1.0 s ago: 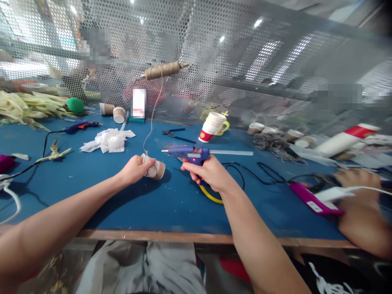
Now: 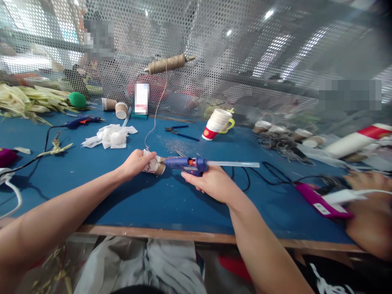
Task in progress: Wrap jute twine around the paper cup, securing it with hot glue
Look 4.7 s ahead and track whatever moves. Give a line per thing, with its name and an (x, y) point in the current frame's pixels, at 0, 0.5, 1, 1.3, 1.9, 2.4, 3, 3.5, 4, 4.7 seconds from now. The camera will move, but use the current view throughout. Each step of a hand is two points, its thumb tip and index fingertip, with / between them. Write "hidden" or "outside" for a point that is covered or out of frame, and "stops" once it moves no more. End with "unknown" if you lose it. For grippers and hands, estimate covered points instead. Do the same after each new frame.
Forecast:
left hand: (158, 154)/(154, 165) (158, 155)/(154, 166) (158, 156)/(154, 167) (158, 156)/(152, 168) (159, 157)/(151, 170) (160, 161)/(150, 174) (160, 163)/(152, 175) (159, 158)/(151, 171) (160, 161)/(155, 174) (158, 156)/(154, 169)

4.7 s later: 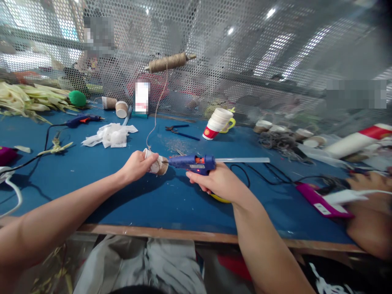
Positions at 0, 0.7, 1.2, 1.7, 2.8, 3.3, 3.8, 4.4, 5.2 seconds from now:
twine-wrapped white paper cup: (156, 164) (155, 162) (155, 161) (156, 161) (160, 164) (162, 166) (164, 171) (166, 174) (167, 175)
blue hot glue gun: (197, 163) (195, 165) (196, 165) (200, 162) (203, 147) (198, 144) (203, 146) stops
jute twine strand: (156, 115) (155, 115) (155, 115) (156, 114) (157, 114) (158, 112) (159, 114) (177, 120) (174, 120)
left hand: (158, 155)/(154, 168) (157, 154)/(155, 166) (158, 154)/(155, 166) (159, 156)/(152, 170) (162, 163)/(149, 176) (164, 168)/(151, 179) (166, 174)/(156, 183) (171, 162)/(168, 178) (169, 169)/(158, 184)
right hand: (187, 173)/(193, 182) (186, 175)/(194, 184) (187, 175)/(194, 183) (189, 170)/(195, 179) (194, 155)/(198, 156) (193, 144)/(200, 149) (154, 149)/(154, 155) (181, 143)/(182, 146) (175, 150)/(175, 153)

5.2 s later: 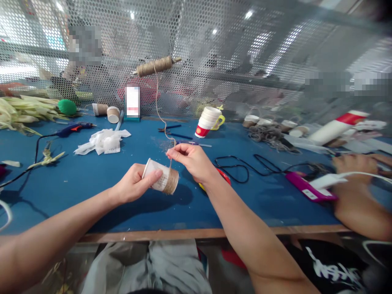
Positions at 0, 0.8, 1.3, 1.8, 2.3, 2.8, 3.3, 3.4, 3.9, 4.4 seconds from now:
twine-wrapped white paper cup: (161, 177) (161, 176) (159, 174) (151, 160) (153, 162) (155, 165) (160, 180) (161, 180) (158, 175) (154, 166)
jute twine strand: (164, 123) (161, 121) (155, 120) (147, 116) (147, 115) (151, 119) (148, 121) (148, 121) (147, 118) (145, 115)
left hand: (161, 171)/(153, 187) (160, 176)/(149, 192) (159, 173)/(150, 188) (153, 153)/(153, 167) (156, 156)/(159, 161) (160, 161)/(164, 167) (163, 171)/(155, 188) (162, 169)/(155, 189) (161, 167)/(159, 180) (157, 157)/(149, 170)
right hand: (166, 152)/(167, 155) (162, 158)/(164, 162) (160, 156)/(161, 161) (161, 164)/(168, 165) (166, 164)/(171, 163) (164, 160)/(166, 153) (156, 160)/(155, 162) (155, 163)/(154, 164) (181, 138)/(181, 140) (194, 150)/(194, 150)

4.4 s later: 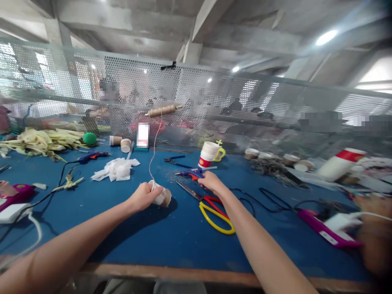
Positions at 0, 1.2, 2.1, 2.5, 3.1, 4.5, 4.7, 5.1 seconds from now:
blue hot glue gun: (194, 174) (190, 184) (185, 190) (186, 191) (185, 191) (189, 187) stops
right hand: (197, 181)/(197, 182) (182, 192)/(188, 200) (182, 198)/(186, 204) (182, 199)/(184, 203) (183, 199)/(185, 204) (184, 197)/(191, 204) stops

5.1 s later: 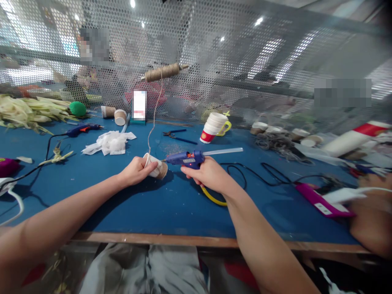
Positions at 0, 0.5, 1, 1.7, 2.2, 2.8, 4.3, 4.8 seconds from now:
twine-wrapped white paper cup: (156, 167) (156, 166) (155, 166) (156, 167) (156, 167) (156, 168) (162, 173) (163, 175)
jute twine strand: (154, 118) (154, 118) (154, 119) (154, 119) (154, 120) (154, 120) (161, 118) (163, 122)
left hand: (158, 163)/(154, 174) (157, 162)/(154, 174) (156, 160)/(156, 170) (157, 161)/(155, 173) (158, 163)/(154, 174) (158, 163)/(152, 174) (164, 168)/(163, 180) (165, 166)/(163, 181)
right hand: (182, 169)/(189, 177) (183, 171)/(190, 179) (183, 174)/(191, 182) (184, 171)/(190, 178) (183, 169)/(190, 178) (181, 168)/(187, 176) (166, 148)/(166, 150) (173, 143)/(176, 148)

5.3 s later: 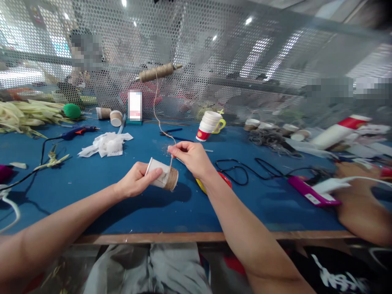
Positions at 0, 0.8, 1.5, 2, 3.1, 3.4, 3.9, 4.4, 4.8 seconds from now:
twine-wrapped white paper cup: (162, 175) (162, 175) (156, 164) (152, 162) (161, 182) (156, 170) (153, 169) stops
blue hot glue gun: hidden (191, 150) (191, 150) (191, 150) (191, 150) (191, 150) (190, 139) (187, 155) (186, 159)
jute twine strand: (159, 122) (158, 120) (153, 118) (152, 117) (152, 120) (152, 120) (151, 121) stops
left hand: (163, 170)/(160, 184) (161, 173)/(150, 188) (154, 159)/(157, 172) (154, 150)/(159, 159) (169, 170)/(162, 183) (160, 163)/(154, 177) (156, 162)/(151, 175) (154, 160)/(152, 172) (154, 159)/(151, 172)
right hand: (167, 147)/(170, 153) (161, 157)/(165, 162) (169, 147)/(171, 163) (160, 163)/(168, 166) (151, 163)/(148, 162) (192, 137)/(194, 144) (191, 150)/(192, 148) (182, 167)/(186, 170) (181, 168)/(188, 175)

